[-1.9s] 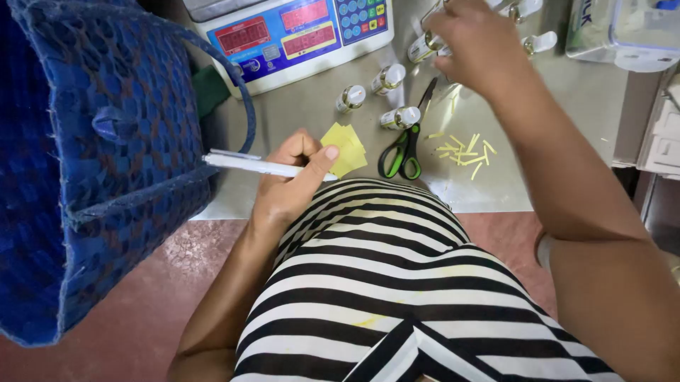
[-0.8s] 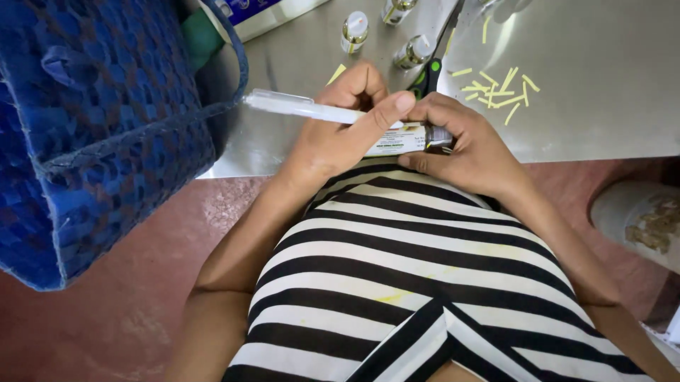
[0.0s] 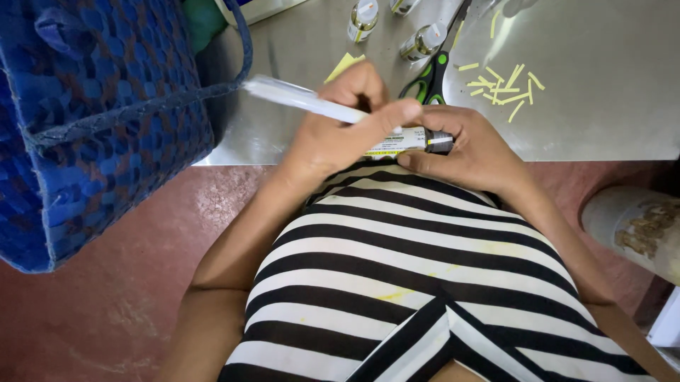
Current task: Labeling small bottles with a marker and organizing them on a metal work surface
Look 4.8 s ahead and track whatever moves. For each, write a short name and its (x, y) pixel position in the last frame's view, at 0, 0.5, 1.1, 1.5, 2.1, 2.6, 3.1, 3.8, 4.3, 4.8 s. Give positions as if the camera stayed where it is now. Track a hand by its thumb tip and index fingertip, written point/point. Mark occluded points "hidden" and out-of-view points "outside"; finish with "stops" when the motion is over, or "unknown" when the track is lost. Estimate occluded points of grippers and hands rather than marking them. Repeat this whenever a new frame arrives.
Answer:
white marker pen: (321, 105) (341, 106) stops
left hand: (413, 107)/(372, 115) (411, 111)/(379, 127) (407, 113)/(378, 126) (405, 117)/(379, 128) (409, 117)/(378, 133) (413, 115)/(379, 131) (414, 115)/(383, 131) (418, 113)/(376, 125) stops
right hand: (400, 161)/(389, 135) (397, 163)/(398, 148) (397, 162)/(401, 151) (396, 164)/(404, 153) (397, 164)/(404, 153) (399, 162)/(401, 150) (398, 164)/(399, 150) (401, 164)/(395, 146) stops

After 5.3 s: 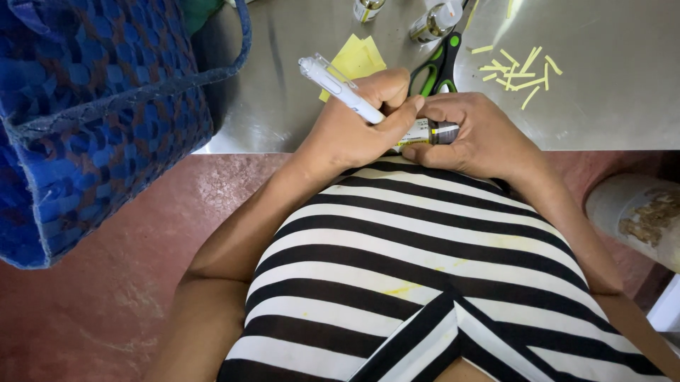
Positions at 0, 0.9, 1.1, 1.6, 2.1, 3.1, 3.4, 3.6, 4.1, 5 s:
white marker pen: (346, 95) (349, 97) (347, 96) (348, 96) (349, 95) (352, 98) (331, 86) (304, 91) (292, 101) (287, 92)
small bottle with white label: (419, 132) (420, 132) (420, 132) (420, 133) (420, 133) (420, 133) (415, 130) (421, 122) outside outside
left hand: (419, 99)/(377, 113) (423, 101)/(382, 116) (424, 100)/(383, 117) (427, 101)/(383, 116) (430, 100)/(386, 113) (433, 103)/(388, 116) (421, 85)/(377, 105) (388, 72)/(361, 93) (366, 83)/(335, 107) (355, 78)/(329, 99)
right hand: (406, 152)/(406, 139) (407, 153)/(404, 138) (408, 153)/(408, 140) (408, 153)/(406, 140) (410, 152)/(402, 134) (409, 152)/(408, 137) (409, 153)/(396, 120) (413, 142)/(406, 112) outside outside

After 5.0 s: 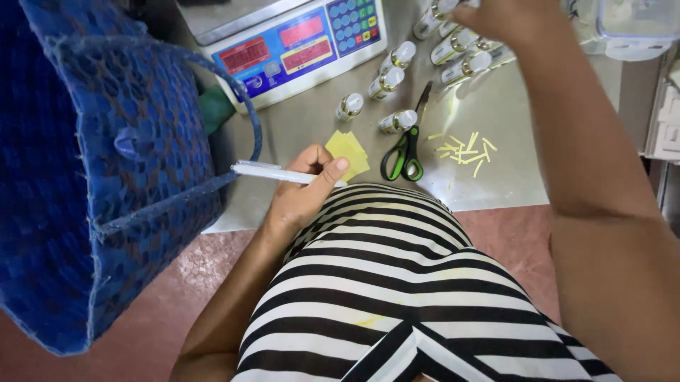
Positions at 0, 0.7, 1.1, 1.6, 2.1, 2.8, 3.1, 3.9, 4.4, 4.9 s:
white marker pen: (289, 175) (322, 193) (443, 167) (521, 161) (512, 173) (510, 160) (499, 157) (487, 156) stops
small bottle with white label: hidden (470, 50) (532, 148) (553, 187) (554, 185) (544, 187) (534, 188) (529, 185) stops
left hand: (343, 162)/(323, 178) (376, 170)/(352, 192) (500, 145)/(483, 163) (580, 146)/(556, 158) (572, 150)/(544, 166) (566, 165)/(537, 177) (553, 164)/(527, 176) (532, 162)/(516, 173) (533, 164)/(517, 173) (541, 159)/(521, 171)
right hand: (452, 15)/outside (471, 70)/(474, 29) (534, 169)/(530, 130) (555, 197)/(544, 171) (555, 191)/(537, 173) (535, 204)/(530, 184) (526, 203)/(522, 189) (521, 204)/(520, 192) (521, 201)/(522, 189) (521, 201)/(522, 186)

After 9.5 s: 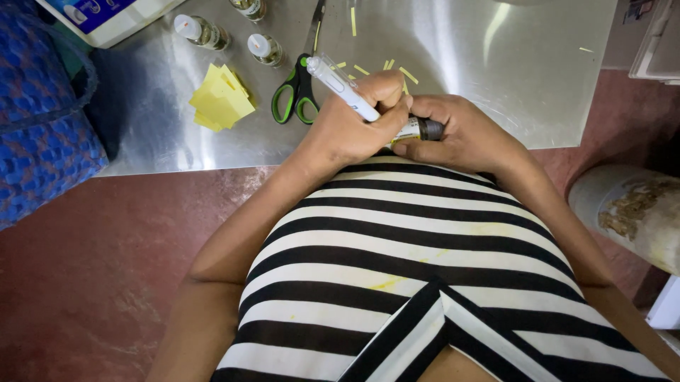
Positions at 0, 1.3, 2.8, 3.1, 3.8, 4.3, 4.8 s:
white marker pen: (346, 92) (350, 93) (354, 93) (320, 86) (237, 129) (212, 129) (195, 111)
small bottle with white label: (407, 129) (409, 128) (411, 127) (400, 127) outside (295, 2) (295, 5)
left hand: (408, 100)/(376, 113) (418, 97)/(379, 112) (428, 100)/(384, 111) (403, 83)/(361, 106) (299, 102)/(274, 130) (262, 95)/(249, 128) (250, 74)/(235, 111)
right hand: (396, 149)/(400, 137) (399, 147)/(398, 133) (397, 144)/(396, 133) (395, 146)/(381, 116) outside (309, 18)/outside (363, 1)/outside

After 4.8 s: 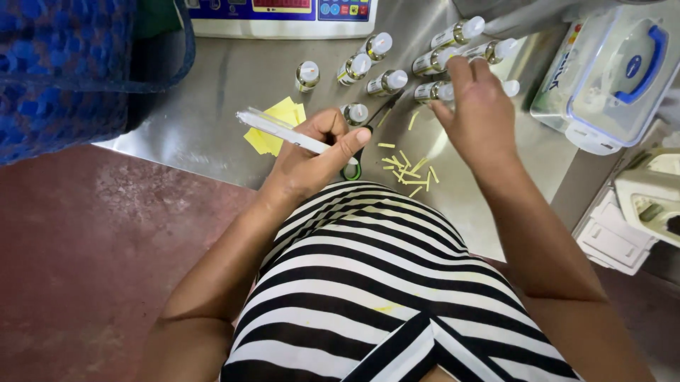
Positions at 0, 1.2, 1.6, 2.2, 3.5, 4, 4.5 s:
white marker pen: (296, 138) (373, 147) (404, 167) (406, 168) (402, 171) stops
small bottle with white label: (435, 92) (454, 183) (440, 213) stops
left hand: (366, 133)/(332, 153) (432, 156)/(410, 172) (472, 196)/(428, 196) (459, 193)/(422, 192) (448, 194)/(419, 195) (452, 196)/(421, 198) (454, 199)/(419, 197)
right hand: (432, 108)/(451, 70) (439, 207)/(450, 160) (420, 226)/(425, 195) (420, 226)/(422, 197) (418, 226)/(419, 200) (418, 225)/(420, 207) (418, 227)/(420, 207)

